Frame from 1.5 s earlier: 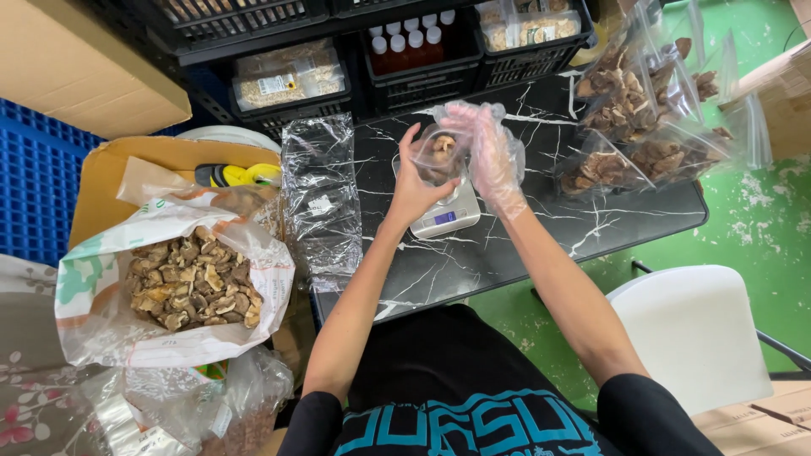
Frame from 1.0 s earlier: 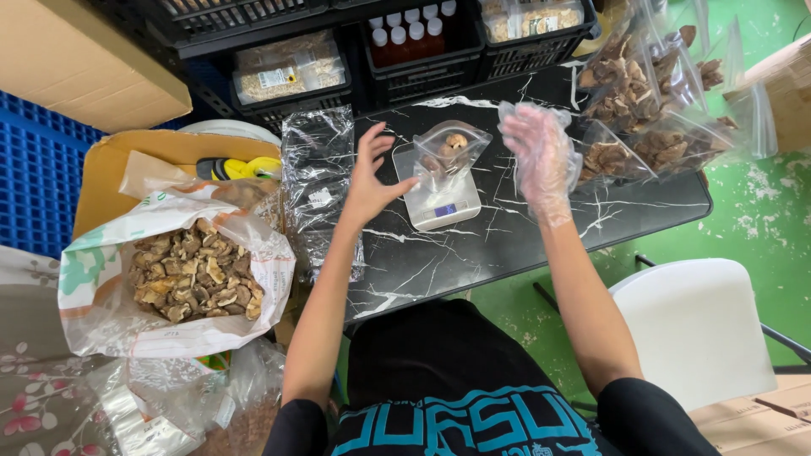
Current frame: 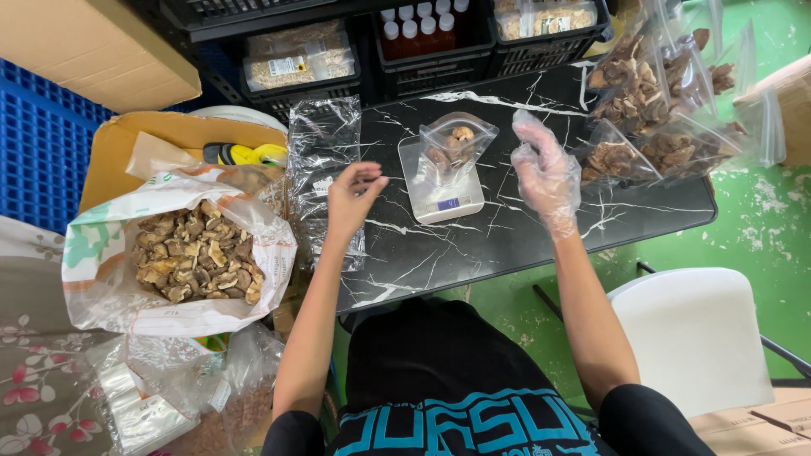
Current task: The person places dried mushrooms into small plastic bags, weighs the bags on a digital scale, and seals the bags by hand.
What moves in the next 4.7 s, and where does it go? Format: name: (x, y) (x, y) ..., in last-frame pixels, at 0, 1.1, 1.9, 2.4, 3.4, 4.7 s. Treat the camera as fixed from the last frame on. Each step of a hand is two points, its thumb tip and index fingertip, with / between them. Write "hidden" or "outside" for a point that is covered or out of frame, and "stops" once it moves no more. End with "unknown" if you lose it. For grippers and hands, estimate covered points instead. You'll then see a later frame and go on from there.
small clear zip bag of dried mushrooms: (452, 148) (434, 195) (447, 202) (448, 213) (429, 205) (419, 193)
left hand: (387, 180)/(379, 166) (448, 206)/(445, 164) (429, 173)/(428, 148) (418, 163)/(421, 160) (404, 160)/(409, 161) (396, 138)/(401, 143)
right hand: (516, 144)/(512, 124) (472, 186)/(473, 180) (456, 154)/(455, 153) (485, 176)/(472, 175) (451, 210)/(448, 183) (489, 195)/(491, 191)

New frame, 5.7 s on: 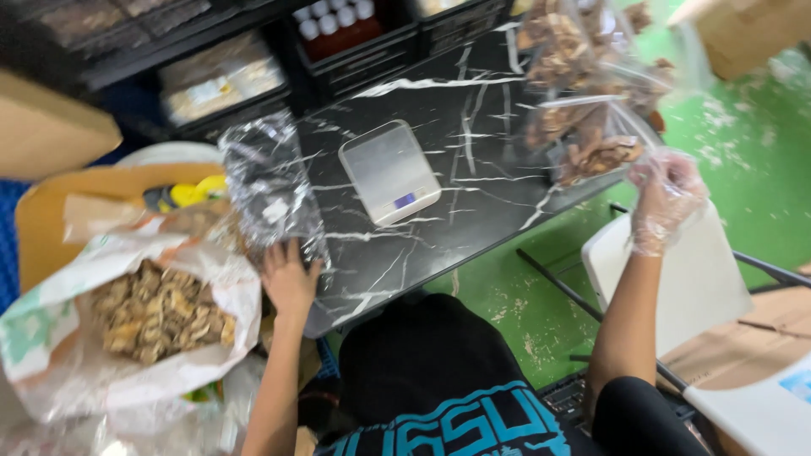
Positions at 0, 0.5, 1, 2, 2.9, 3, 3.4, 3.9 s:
small clear zip bag of dried mushrooms: (602, 151) (585, 144) (585, 144) hidden hidden hidden hidden hidden
stack of empty clear zip bags: outside outside outside (125, 445) (212, 400) (207, 402) outside outside
clear plastic wrapper with white label: outside outside outside (122, 440) (208, 401) (203, 403) outside outside
crumpled clear plastic bag: (227, 423) (227, 423) (227, 423) outside (203, 440) (192, 447) outside outside
left hand: (321, 265)/(295, 240) (335, 276)/(311, 253) (266, 337)/(262, 325) (174, 423)/(169, 418) (208, 405)/(203, 416) (203, 405)/(202, 406) outside outside
right hand: (651, 160)/(651, 162) (670, 153)/(699, 153) (237, 347)/(219, 340) outside (179, 436)/(176, 443) (166, 445)/(165, 452) (224, 445)/(240, 426) outside

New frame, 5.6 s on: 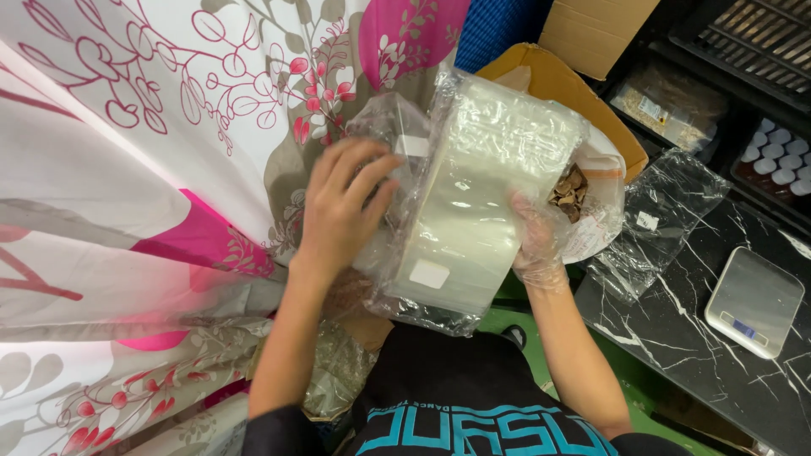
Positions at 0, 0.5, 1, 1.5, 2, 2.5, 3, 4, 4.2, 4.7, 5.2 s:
stack of empty clear zip bags: (479, 200) (479, 223) (464, 208) (473, 226) (476, 243) (482, 279) (426, 200) (391, 230) (325, 312) (316, 300) (495, 226)
clear plastic wrapper with white label: (476, 205) (473, 229) (456, 198) (468, 227) (476, 246) (496, 286) (449, 187) (451, 119) (390, 134) (384, 192) (392, 201)
left hand: (398, 176)/(402, 158) (426, 134)/(431, 133) (375, 87)/(380, 55) (448, 173)/(455, 161) (409, 220)/(422, 170) (436, 264)/(428, 235) (367, 226)/(383, 205) (354, 266)/(364, 228) (318, 322)/(326, 286) (291, 339)/(301, 309) (418, 281)/(425, 259)
right hand: (497, 204)/(494, 182) (486, 205)/(477, 194) (479, 210)/(501, 227) (481, 224)/(476, 217) (464, 229)/(464, 228) (450, 267)/(446, 236) (471, 158)/(472, 152) outside/(492, 16) (412, 43)/(411, 53) (411, 130)/(409, 127) (553, 252)/(582, 282)

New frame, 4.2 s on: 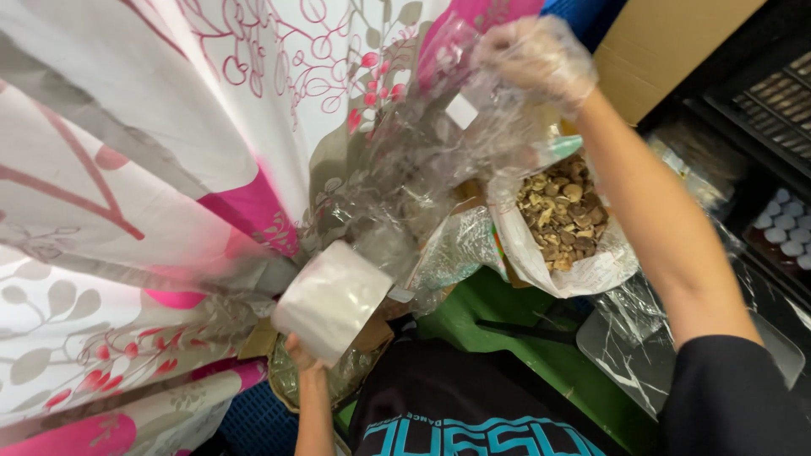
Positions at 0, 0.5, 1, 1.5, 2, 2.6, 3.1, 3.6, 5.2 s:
stack of empty clear zip bags: (333, 301) (323, 290) (513, 245) (708, 292) (658, 265) (675, 266) stops
clear plastic wrapper with white label: (433, 139) (407, 195) (424, 210) stops
empty green, orange and white printed bag: (456, 250) (456, 250) (456, 250) (456, 250) (456, 250) (456, 250) (459, 257) (480, 260) (500, 289)
left hand: (326, 310)/(337, 277) (293, 324)/(306, 296) (437, 284)/(445, 265) (684, 308)/(643, 305) (627, 303)/(599, 308) (514, 299)/(501, 308) (435, 220)/(419, 199) (476, 225)/(471, 190) (496, 307)/(486, 291)
right hand: (475, 57)/(473, 66) (445, 140)/(443, 137) (574, 277)/(599, 311) (756, 296)/(755, 297) (678, 267)/(689, 266) (692, 243)/(716, 236) (648, 199)/(649, 192) (544, 253)/(552, 227) (492, 222)/(498, 217)

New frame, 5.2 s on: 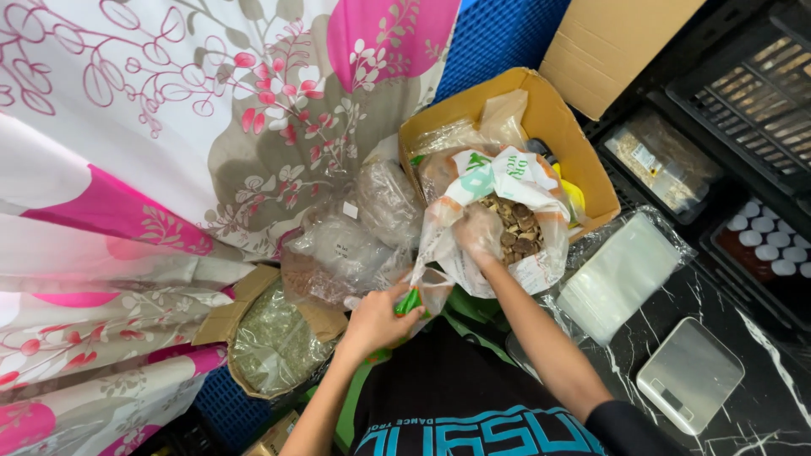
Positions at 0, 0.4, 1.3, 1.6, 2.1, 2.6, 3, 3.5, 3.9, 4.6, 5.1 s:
clear plastic wrapper with white label: (348, 215) (348, 215) (348, 215) (348, 215) (348, 215) (348, 215) (377, 215) (495, 90) (461, 120) (493, 234) (555, 112)
empty green, orange and white printed bag: (418, 298) (404, 298) (406, 295) (401, 282) (500, 107) (515, 130) stops
crumpled clear plastic bag: (355, 260) (355, 260) (355, 260) (355, 260) (355, 260) (355, 260) (370, 249) (382, 215) (424, 253) (454, 257) (545, 126)
left hand: (419, 314)/(417, 296) (410, 294)/(412, 292) (419, 305)/(412, 303) (378, 304)/(383, 280) (447, 154)/(453, 147) (373, 213)/(353, 162) (370, 226)/(374, 225) (307, 178)/(301, 138) (420, 193)/(412, 122) (405, 196)/(436, 196) (527, 130)/(525, 89)
right hand: (457, 217)/(465, 212) (426, 247)/(421, 264) (436, 225)/(435, 241) (446, 228)/(438, 238) (452, 197)/(437, 205) (458, 195)/(420, 201) (380, 251)/(402, 180) (435, 170)/(438, 148) (456, 184)/(480, 117) (507, 207)/(508, 193) (543, 142)/(602, 31)

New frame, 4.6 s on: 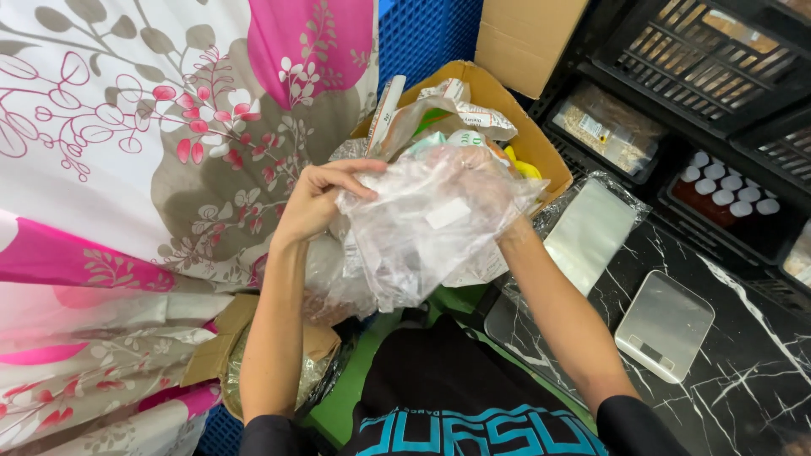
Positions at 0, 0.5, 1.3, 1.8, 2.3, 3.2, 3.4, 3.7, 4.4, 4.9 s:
clear plastic wrapper with white label: (437, 218) (459, 91) (431, 153) (424, 130) (435, 86) stops
large white sack of dried mushrooms: (479, 253) (479, 253) (465, 205) (452, 200) (472, 185) (463, 188) (479, 192) stops
crumpled clear plastic bag: (408, 247) (460, 90) hidden hidden hidden hidden hidden hidden hidden hidden
left hand: (349, 196)/(376, 191) (451, 114)/(437, 75) (399, 163)/(403, 155) (397, 153)/(412, 122) (417, 218)/(412, 219) (409, 156)/(426, 134) (478, 190)/(492, 169) (565, 289)/(581, 280) (577, 325)/(581, 325) (562, 311)/(563, 306)
right hand: (456, 192)/(455, 178) (455, 120)/(488, 10) (496, 217)/(534, 189) (506, 227)/(517, 227) (552, 199)/(559, 201) (497, 238)/(487, 178) (580, 190)/(572, 182) (670, 287)/(672, 277) (616, 306)/(618, 298) (592, 354)/(621, 331)

